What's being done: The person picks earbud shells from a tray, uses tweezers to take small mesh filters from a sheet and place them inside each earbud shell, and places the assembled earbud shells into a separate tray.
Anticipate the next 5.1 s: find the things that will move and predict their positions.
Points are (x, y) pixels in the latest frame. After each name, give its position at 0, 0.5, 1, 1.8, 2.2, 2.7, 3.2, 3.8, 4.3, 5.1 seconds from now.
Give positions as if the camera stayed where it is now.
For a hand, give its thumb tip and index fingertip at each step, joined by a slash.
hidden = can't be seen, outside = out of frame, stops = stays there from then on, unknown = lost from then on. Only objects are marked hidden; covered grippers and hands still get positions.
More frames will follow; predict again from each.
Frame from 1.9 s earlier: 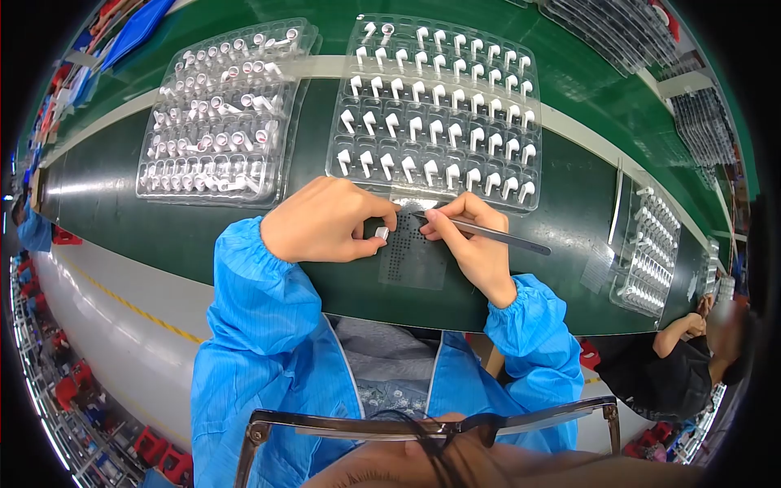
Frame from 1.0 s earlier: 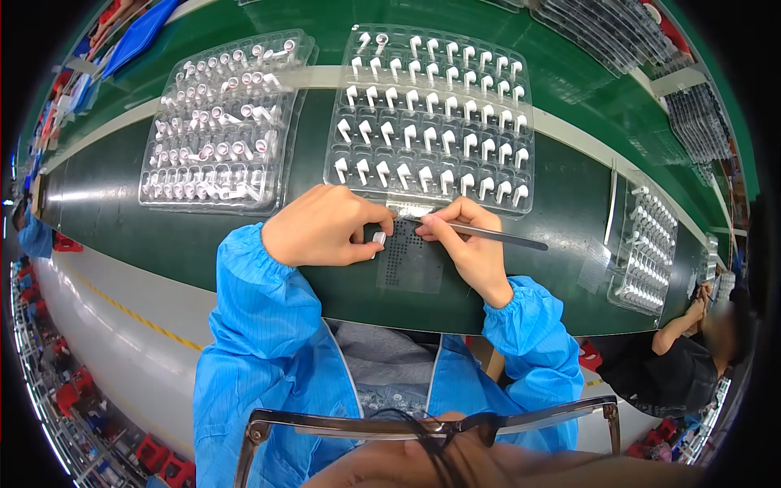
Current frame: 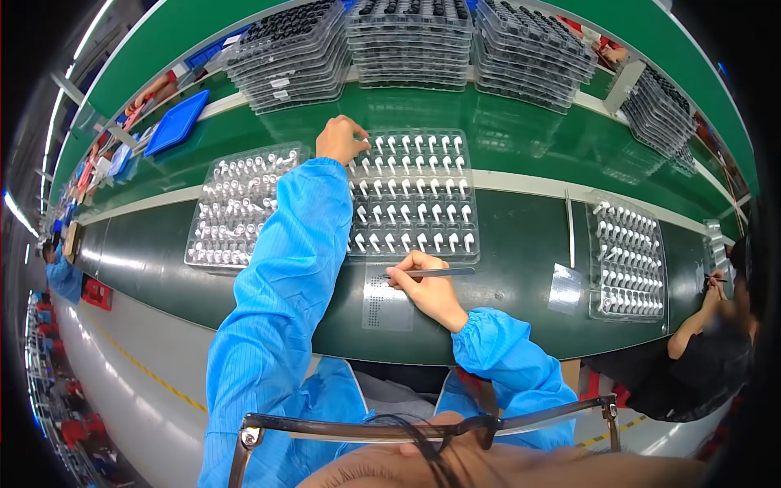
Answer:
metal tweezers: (430, 272) (428, 271) (429, 272) (430, 275) (436, 272) (443, 269) (449, 265) (447, 268) (450, 271) (436, 273)
white earbud shell: hidden hidden hidden (351, 138) (366, 223) (383, 245) (378, 247) (388, 258) stops
left hand: (366, 146)/(363, 137) (364, 147)/(364, 138) (359, 143)/(360, 133) (358, 145)/(353, 133) (369, 229)/(368, 219) (373, 249)/(374, 238) (372, 252)/(372, 241) (384, 268)/(383, 251) stops

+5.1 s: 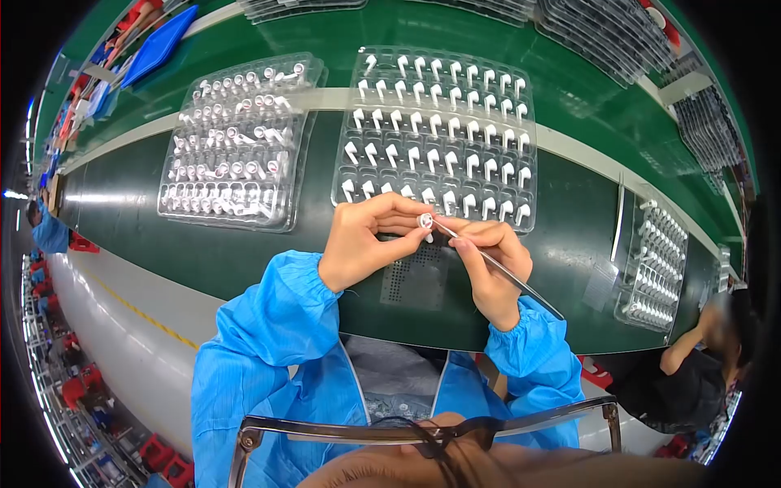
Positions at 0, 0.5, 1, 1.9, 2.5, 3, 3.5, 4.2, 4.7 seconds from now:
white earbud shell: (426, 223) (425, 226) hidden hidden hidden hidden hidden (387, 282) (420, 212)

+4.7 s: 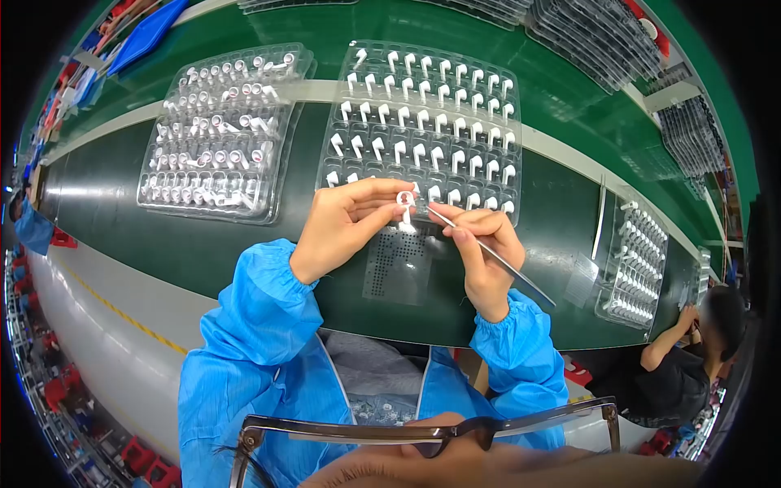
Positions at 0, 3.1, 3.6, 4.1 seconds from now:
metal tweezers: (491, 253) hidden (480, 270) (480, 269)
white earbud shell: (406, 205) (412, 222) stops
left hand: (397, 208)/(407, 185) (406, 226)/(413, 204) stops

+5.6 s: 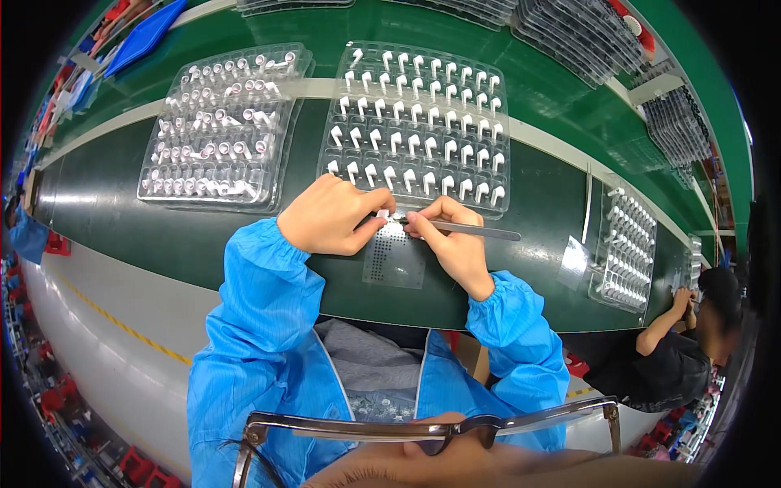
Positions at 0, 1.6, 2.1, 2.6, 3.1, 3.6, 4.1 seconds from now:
white earbud shell: (383, 216) (373, 52) stops
white earbud shell: (356, 56) hidden hidden (360, 43) (419, 129) (397, 153) (398, 160)
left hand: (378, 221)/(381, 212) (374, 56)/(371, 46) (360, 58)/(364, 45) (362, 48)/(365, 37) (416, 125)/(414, 112) (398, 155)/(399, 139) (394, 168)/(400, 145)

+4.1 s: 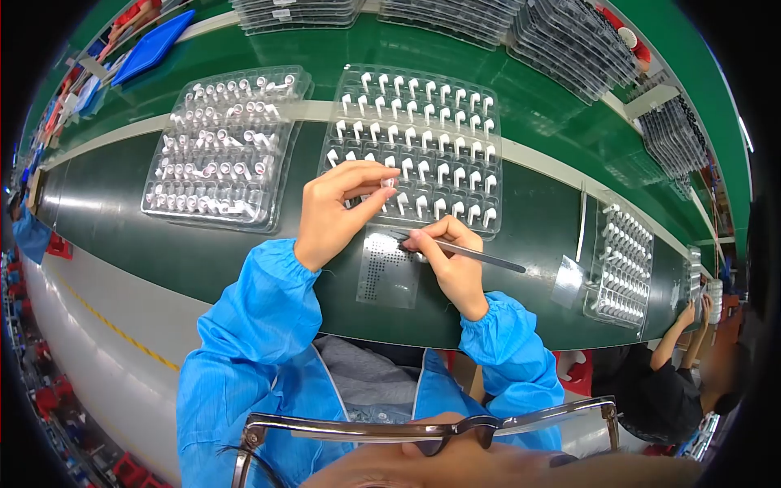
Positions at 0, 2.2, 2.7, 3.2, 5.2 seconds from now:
metal tweezers: (464, 251) (465, 252) (482, 249) (478, 255) (475, 263)
white earbud shell: (389, 184) (384, 175) (412, 214) (412, 219) (411, 220)
left hand: (386, 192)/(391, 170) (383, 185)/(386, 163) (404, 222)/(412, 199) (406, 226)/(410, 202) (407, 228)/(412, 205)
right hand: (416, 235)/(419, 239) (417, 234)/(422, 237) (450, 224)/(454, 231) (438, 231)/(445, 234) (433, 234)/(440, 237)

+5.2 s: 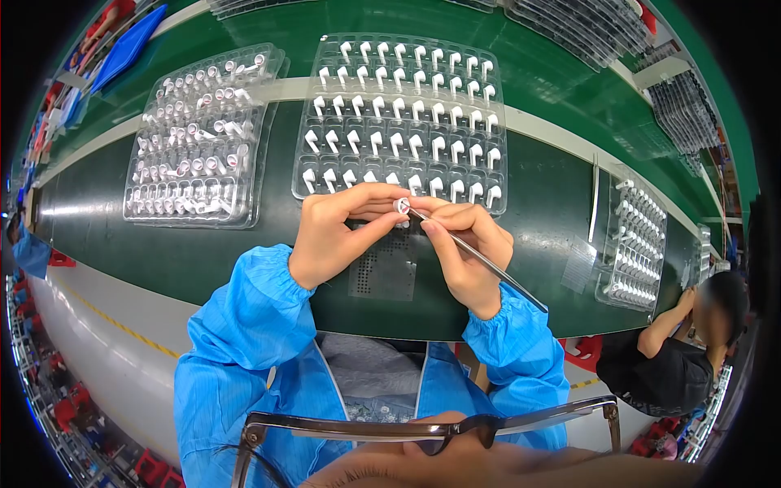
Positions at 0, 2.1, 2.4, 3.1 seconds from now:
metal tweezers: (477, 256) (478, 259) (479, 259) (442, 281)
white earbud shell: (402, 207) hidden (402, 209) (313, 108)
right hand: (427, 223)/(435, 227) (426, 224)/(434, 228) (426, 224)/(434, 228) (393, 246)/(404, 247)

